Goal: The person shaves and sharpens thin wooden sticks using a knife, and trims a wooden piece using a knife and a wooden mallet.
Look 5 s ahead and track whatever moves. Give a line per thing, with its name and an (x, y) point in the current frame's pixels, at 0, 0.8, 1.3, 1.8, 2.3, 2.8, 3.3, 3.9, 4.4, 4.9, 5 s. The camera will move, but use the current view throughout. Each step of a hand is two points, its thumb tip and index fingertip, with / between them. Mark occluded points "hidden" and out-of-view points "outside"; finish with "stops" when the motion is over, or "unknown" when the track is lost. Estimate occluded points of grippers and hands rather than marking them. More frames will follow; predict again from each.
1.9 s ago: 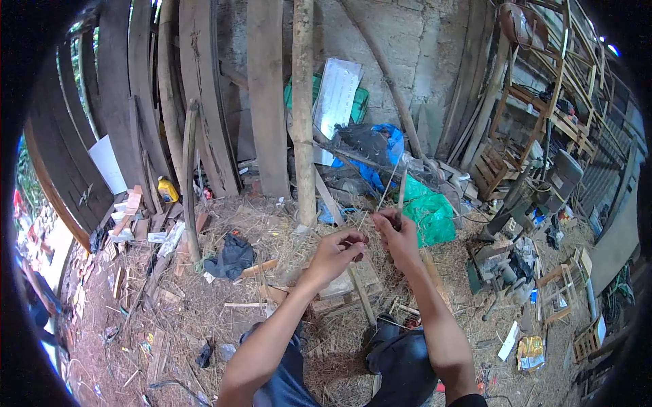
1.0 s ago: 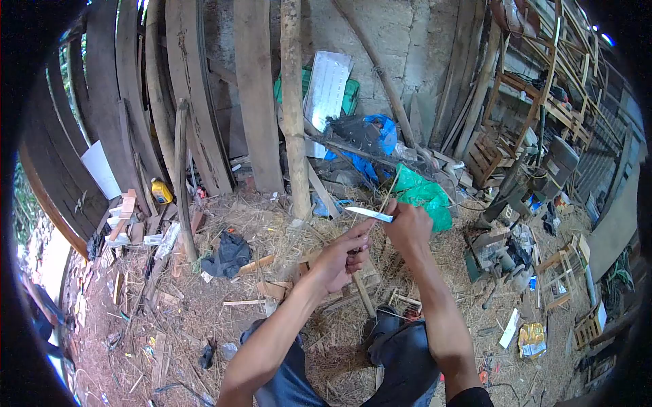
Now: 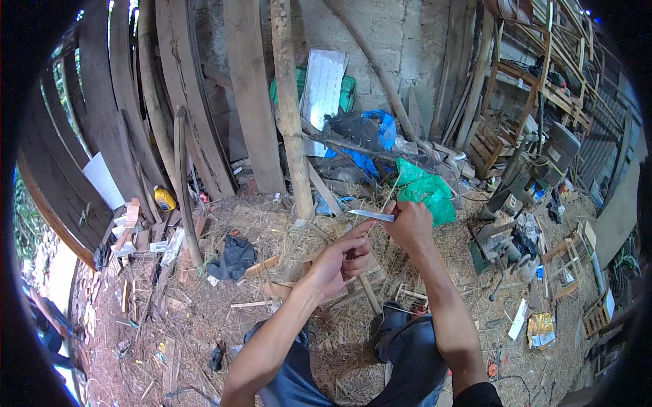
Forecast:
knife with dark handle: (387, 218) (425, 198) (413, 196) (367, 226) (388, 216) (393, 209) (402, 203) (374, 221) (385, 222) (378, 226) (379, 224)
thin wooden stick: (384, 207) (378, 204) (381, 213) (375, 204) (377, 206) (379, 209) (379, 210) (373, 202) (378, 204) (373, 202) (374, 198)
right hand: (391, 206)/(396, 215) (414, 202)/(413, 207) (393, 194)/(387, 202) (374, 223)/(375, 222) (388, 217)/(390, 216) (395, 210)/(398, 211) (409, 207)/(416, 210) (375, 225)/(382, 224) (391, 217)/(394, 217) (385, 223)/(389, 223) (392, 216)/(396, 218)

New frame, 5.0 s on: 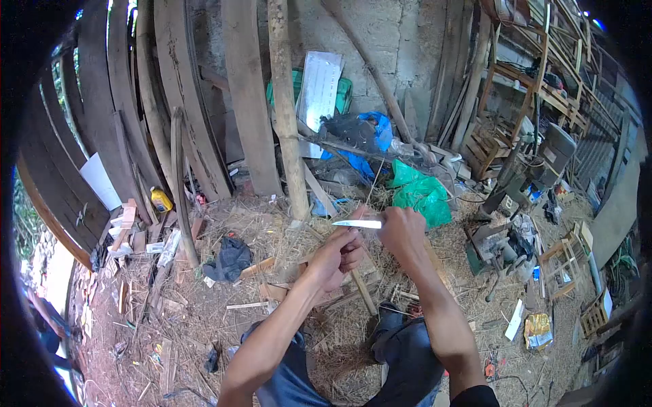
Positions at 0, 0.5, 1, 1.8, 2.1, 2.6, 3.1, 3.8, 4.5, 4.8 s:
knife with dark handle: (374, 225) (388, 197) (350, 226) (397, 207) (397, 205) (429, 204) (358, 222) (354, 232) (406, 208) (393, 209)
thin wooden stick: (368, 199) (358, 197) (361, 209) (372, 222) (375, 221) (361, 202) (366, 214) (363, 215) (375, 222) (367, 223)
left hand: (356, 233)/(360, 212) (343, 230)/(350, 228) (342, 235)/(346, 231) (348, 242)/(354, 245) (354, 242)/(358, 245) (337, 236)/(342, 237) (342, 234)/(346, 229) (343, 237)/(345, 236) (347, 245)/(350, 241) (348, 241)/(350, 238)
right hand: (387, 217)/(391, 220) (387, 199)/(379, 204) (353, 223)/(346, 228) (396, 203)/(394, 212) (397, 200)/(397, 210) (432, 196)/(425, 197) (360, 219)/(359, 228) (353, 233)/(356, 241) (396, 197)/(392, 201) (380, 204)/(379, 206)

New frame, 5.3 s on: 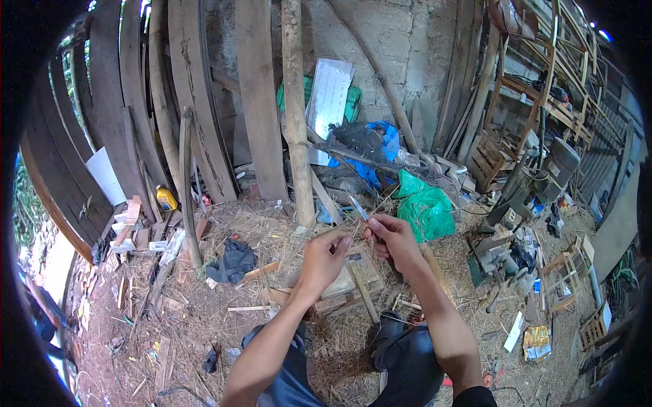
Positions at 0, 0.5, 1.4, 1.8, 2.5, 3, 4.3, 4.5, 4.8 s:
knife with dark handle: (369, 221) (382, 220) (364, 231) (401, 215) (367, 241) (398, 227) (362, 230) (360, 235) (368, 228)
thin wooden stick: (359, 229) (370, 229) (361, 235) (377, 234) (319, 202) (342, 223) (359, 236) (356, 241) (362, 233)
left hand: (348, 240)/(348, 238) (350, 247)/(353, 243) (350, 241)/(352, 242) (357, 253)/(360, 252) (337, 226)/(338, 222) (297, 218)/(301, 217) (350, 238)/(352, 238) (348, 239)/(349, 239) (352, 237)/(350, 234)
right hand: (373, 220)/(365, 224) (386, 214)/(382, 223) (373, 224)/(365, 224) (403, 211)/(398, 218) (352, 245)/(352, 248) (385, 230)/(387, 234) (366, 229)/(359, 227) (364, 232)/(358, 234) (371, 225)/(369, 235)

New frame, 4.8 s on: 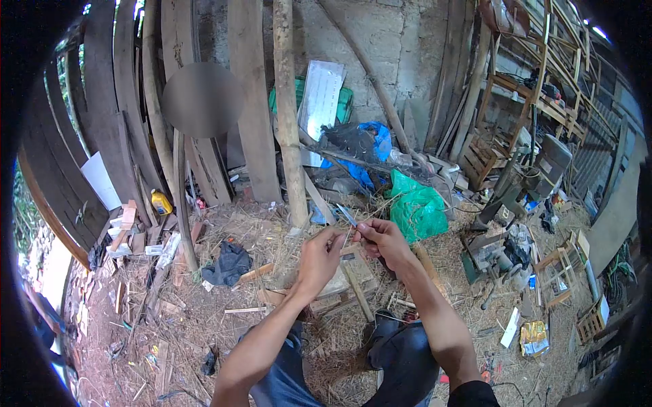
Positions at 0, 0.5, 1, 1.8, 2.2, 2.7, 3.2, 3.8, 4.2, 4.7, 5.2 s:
knife with dark handle: (359, 228) (394, 216) (436, 225) (362, 231) (387, 222) (389, 218) (372, 227) (365, 224) (376, 219) (388, 223) (381, 221)
thin wooden stick: (352, 233) (366, 228) (352, 241) (351, 240) (358, 236) (362, 234) (361, 230) (345, 230) (347, 230) (352, 228) (357, 229)
left hand: (343, 237)/(341, 233) (339, 243)/(336, 242) (321, 244)/(321, 242) (341, 246)/(342, 248) (339, 248)/(339, 250) (338, 250)/(337, 252) (335, 248)/(332, 248) (330, 239)/(329, 237) (329, 242)/(326, 238) (320, 238)/(321, 235) (328, 244)/(328, 241)
right hand: (361, 225)/(359, 234) (391, 214)/(388, 220) (442, 206)/(437, 205) (364, 231)/(361, 235) (388, 217)/(385, 217) (391, 215)/(389, 221) (375, 227)/(376, 232) (368, 224)/(365, 218) (379, 216)/(374, 212) (389, 216)/(382, 218) (384, 218)/(381, 222)

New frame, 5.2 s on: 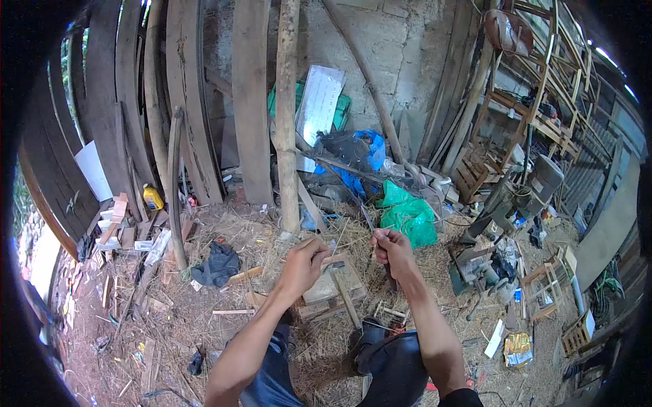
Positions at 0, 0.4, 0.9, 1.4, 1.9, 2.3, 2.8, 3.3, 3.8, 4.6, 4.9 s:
knife with dark handle: (375, 234) (410, 245) (383, 235) (442, 260) (381, 258) (394, 238) (353, 257) (336, 270) (371, 251) (377, 256) (345, 279)
thin wooden stick: (351, 241) (351, 237) (350, 232) (406, 250) (365, 263) (328, 248) (324, 245) (325, 266) (328, 254) (320, 270) (319, 281)
left hand: (324, 255)/(324, 252) (288, 240)/(289, 238) (323, 242)/(323, 241) (370, 255)/(369, 251) (355, 269)/(352, 265) (307, 263)/(305, 261) (314, 255)/(312, 251) (322, 270)/(324, 265) (308, 268)/(308, 264) (304, 269)/(301, 266) (307, 280)/(307, 277)
right hand: (378, 232)/(375, 235) (412, 234)/(408, 234) (384, 229)/(383, 226) (445, 249)/(440, 250) (384, 253)/(379, 257) (391, 235)/(388, 239) (355, 259)/(354, 251) (339, 270)/(334, 265) (371, 251)/(365, 248) (369, 257)/(369, 254) (342, 282)/(345, 280)

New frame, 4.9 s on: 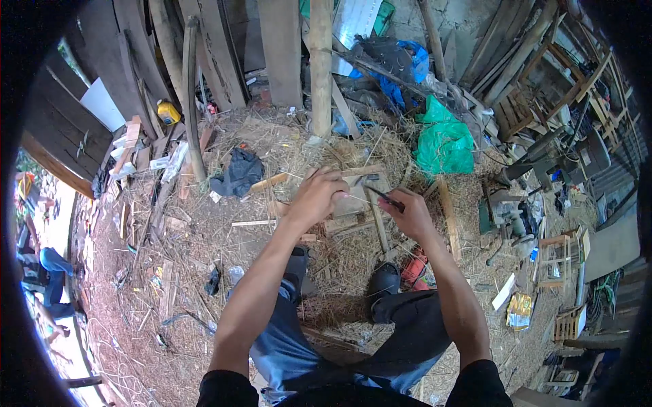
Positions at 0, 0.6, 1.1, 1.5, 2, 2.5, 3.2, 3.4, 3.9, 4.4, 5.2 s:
knife with dark handle: (388, 199) (383, 200) (298, 204) (290, 217) (305, 205) (459, 195) (434, 240) (433, 239) (450, 225) (451, 204) (389, 189)
thin wooden stick: (359, 198) (305, 180) (276, 171) (272, 196) (290, 199) hidden hidden hidden hidden hidden hidden
flat split bamboo piece: hidden hidden hidden hidden hidden hidden (430, 231) (424, 232) (429, 214) (434, 171) (361, 180)
left hand: (344, 196)/(344, 193) (250, 178)/(250, 175) (287, 187)/(286, 189) (280, 204)/(279, 202) (282, 196)/(282, 195) (385, 173)/(385, 171) (423, 227)/(427, 225) (415, 231)/(417, 227) (430, 210)/(427, 207) (430, 148)/(424, 147) (357, 190)/(361, 178)
right hand: (385, 203)/(387, 201) (381, 206)/(384, 203) (286, 197)/(287, 199) (281, 208)/(284, 210) (297, 204)/(298, 202) (454, 193)/(452, 194) (439, 236)/(438, 233) (433, 231)/(434, 230) (442, 220)/(441, 219) (451, 197)/(443, 203) (381, 176)/(376, 178)

